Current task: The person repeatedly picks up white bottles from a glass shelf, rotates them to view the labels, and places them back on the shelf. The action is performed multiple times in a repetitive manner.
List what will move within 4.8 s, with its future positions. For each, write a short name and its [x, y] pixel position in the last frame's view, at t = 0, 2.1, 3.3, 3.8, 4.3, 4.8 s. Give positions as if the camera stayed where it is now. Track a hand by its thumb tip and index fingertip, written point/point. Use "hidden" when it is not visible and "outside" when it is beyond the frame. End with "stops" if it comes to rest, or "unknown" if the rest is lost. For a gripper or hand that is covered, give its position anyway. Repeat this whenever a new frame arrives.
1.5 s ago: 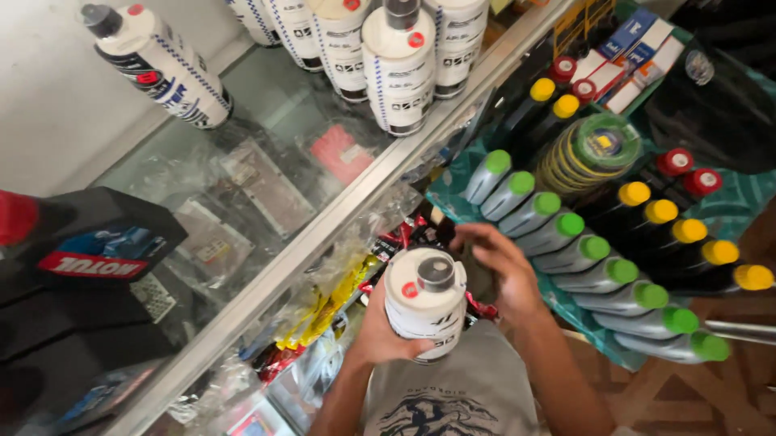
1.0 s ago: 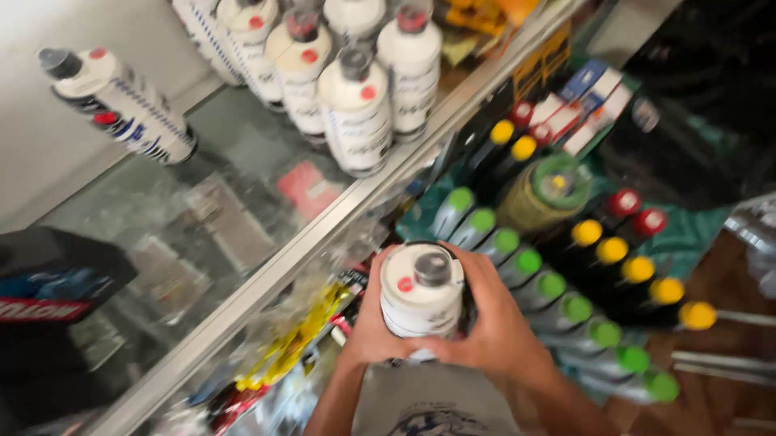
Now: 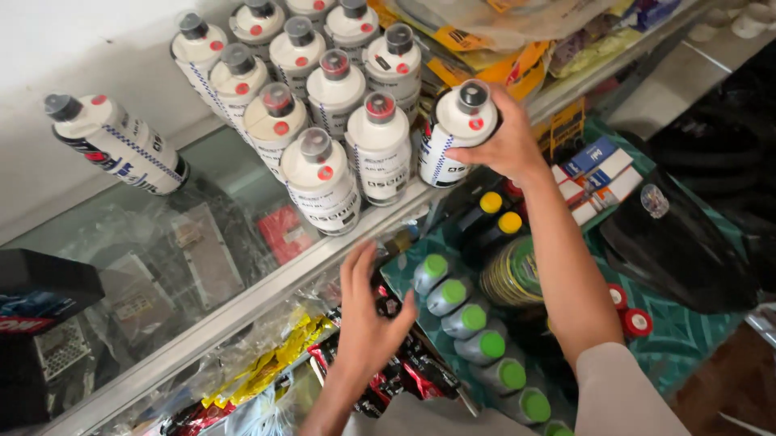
white oil bottle with checkered stripe: [456, 136] [427, 188] stops
white oil bottle with black sticker: [393, 70] hidden [335, 389] [345, 376] [345, 380] [349, 385]
left hand: [412, 295]/[372, 243] [371, 340]/[339, 288] [332, 399]/[343, 366] [308, 386]/[352, 363] [321, 389]/[349, 366] [327, 392]/[352, 371]

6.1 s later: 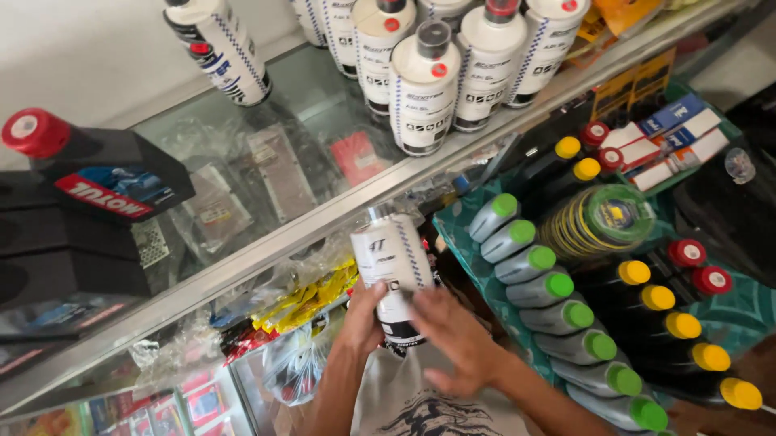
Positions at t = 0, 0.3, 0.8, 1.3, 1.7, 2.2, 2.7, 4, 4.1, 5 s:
white oil bottle with black sticker: [394, 274] [405, 275] [419, 275] [427, 273] [405, 269] [403, 268] [402, 270] [410, 274] [418, 274] [426, 262]
left hand: [384, 287]/[391, 262] [392, 269]/[398, 258] [397, 267]/[404, 261] [399, 272]/[418, 262] [381, 265]/[400, 254] [378, 268]/[396, 259] [368, 257]/[399, 263] [376, 266]/[402, 259] [385, 268]/[410, 259] [428, 270]/[415, 245]
right hand: [425, 369]/[409, 307] [411, 317]/[411, 231] [430, 301]/[431, 216] [450, 302]/[445, 222] [437, 359]/[421, 291] [425, 360]/[414, 290] [423, 373]/[404, 302] [443, 304]/[434, 237] [442, 291]/[434, 223] [435, 323]/[464, 240]

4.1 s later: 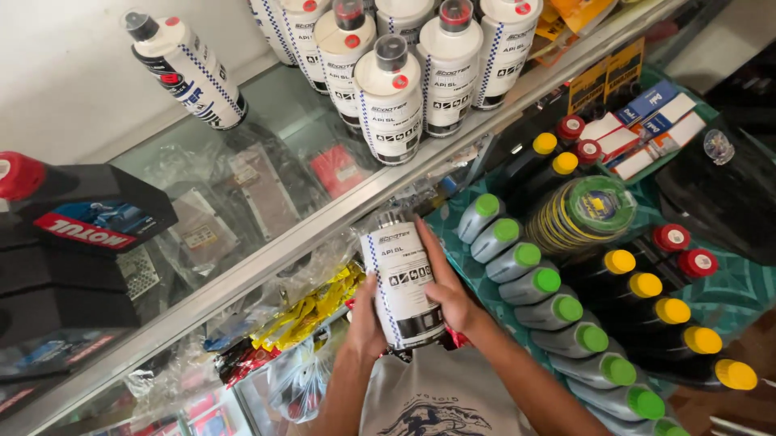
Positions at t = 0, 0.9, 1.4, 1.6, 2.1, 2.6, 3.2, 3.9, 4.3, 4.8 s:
white oil bottle with black sticker: [403, 281] [409, 269] [392, 279] [408, 294] [390, 280] [402, 299] [403, 320] [413, 289] [426, 247] hidden
left hand: [371, 277]/[396, 266] [412, 275]/[398, 252] [376, 285]/[391, 266] [386, 295]/[407, 279] [402, 311]/[388, 262] [419, 330]/[390, 260] [423, 354]/[400, 280] [430, 329]/[406, 258] [444, 291]/[401, 224] [538, 78]/outside
right hand: [422, 296]/[411, 230] [418, 329]/[439, 244] [426, 336]/[425, 250] [423, 316]/[417, 229] [451, 308]/[406, 301] [440, 305]/[433, 274] [459, 331]/[449, 287] [463, 283]/[459, 253] [471, 285]/[445, 256] [566, 47]/outside

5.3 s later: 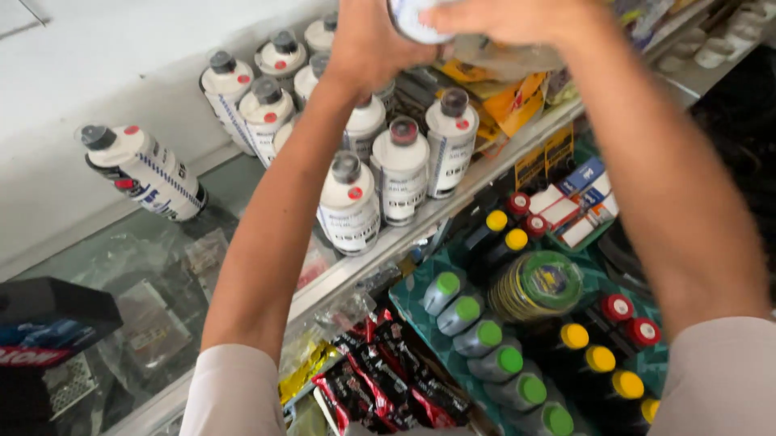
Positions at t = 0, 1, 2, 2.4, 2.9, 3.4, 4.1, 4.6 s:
white oil bottle with black sticker: [422, 17] [389, 66] [387, 72] [399, 93] [399, 93] [399, 93] hidden hidden
white oil bottle with checkered stripe: hidden [367, 49] [367, 49] [368, 49] [371, 47] [367, 166] [361, 387] [370, 392]
left hand: [447, 49]/[416, 2] [384, 72]/[367, 17] [361, 82]/[359, 47] [332, 123]/[322, 74] [278, 317]/[266, 285] [282, 328]/[265, 294] [376, 404]/[371, 348] [374, 408]/[370, 362]
right hand: [439, 20]/[448, 2] [408, 102]/[405, 53] [412, 108]/[402, 66] [382, 77]/[381, 26] [372, 62]/[381, 10] unknown

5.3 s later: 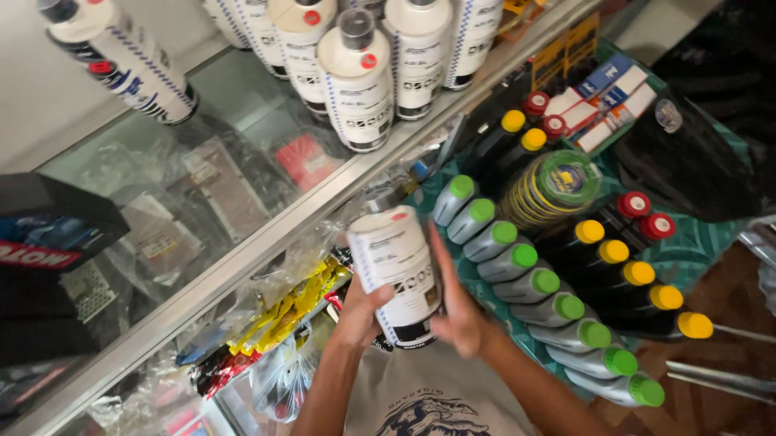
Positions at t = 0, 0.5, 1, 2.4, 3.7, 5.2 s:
white oil bottle with checkered stripe: [395, 271] [418, 260] [479, 233] [436, 255] [450, 293] [417, 259]
left hand: [388, 291]/[388, 251] [404, 252]/[400, 239] [438, 232]/[447, 227] [436, 264]/[425, 243] [435, 278]/[432, 267] [412, 271]/[393, 245]
right hand: [428, 326]/[429, 228] [440, 346]/[447, 265] [483, 314]/[517, 232] [447, 363]/[469, 284] [462, 296]/[462, 215] [483, 316]/[437, 277]

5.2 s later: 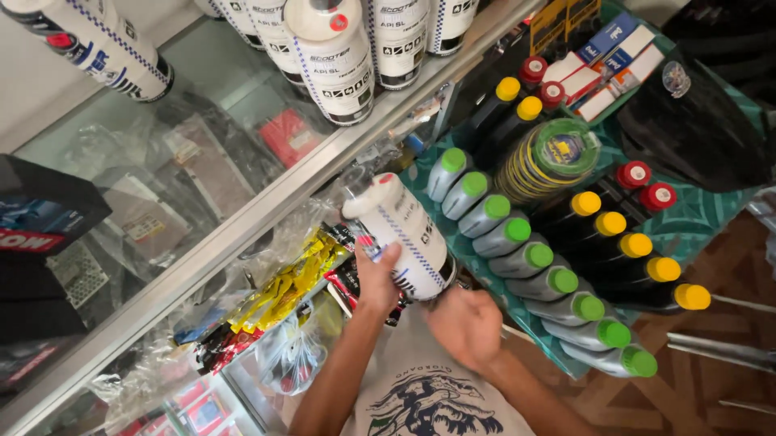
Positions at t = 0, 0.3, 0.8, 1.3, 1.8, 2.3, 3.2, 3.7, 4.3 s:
white oil bottle with checkered stripe: [400, 237] [406, 246] [423, 246] [403, 231] [388, 238] [377, 239] [387, 256] [401, 175] outside
left hand: [397, 249]/[379, 224] [412, 274]/[390, 228] [439, 290]/[419, 220] [423, 270]/[393, 205] [398, 271]/[385, 211] [393, 277]/[363, 207] [360, 299]/[383, 178] [345, 237]/[388, 56] outside
right hand: [465, 292]/[420, 255] [469, 281]/[434, 273] [430, 271]/[438, 198] [412, 268]/[423, 191] [406, 232]/[399, 181] [430, 216]/[414, 199] [400, 306]/[378, 191] [418, 252]/[363, 99] outside

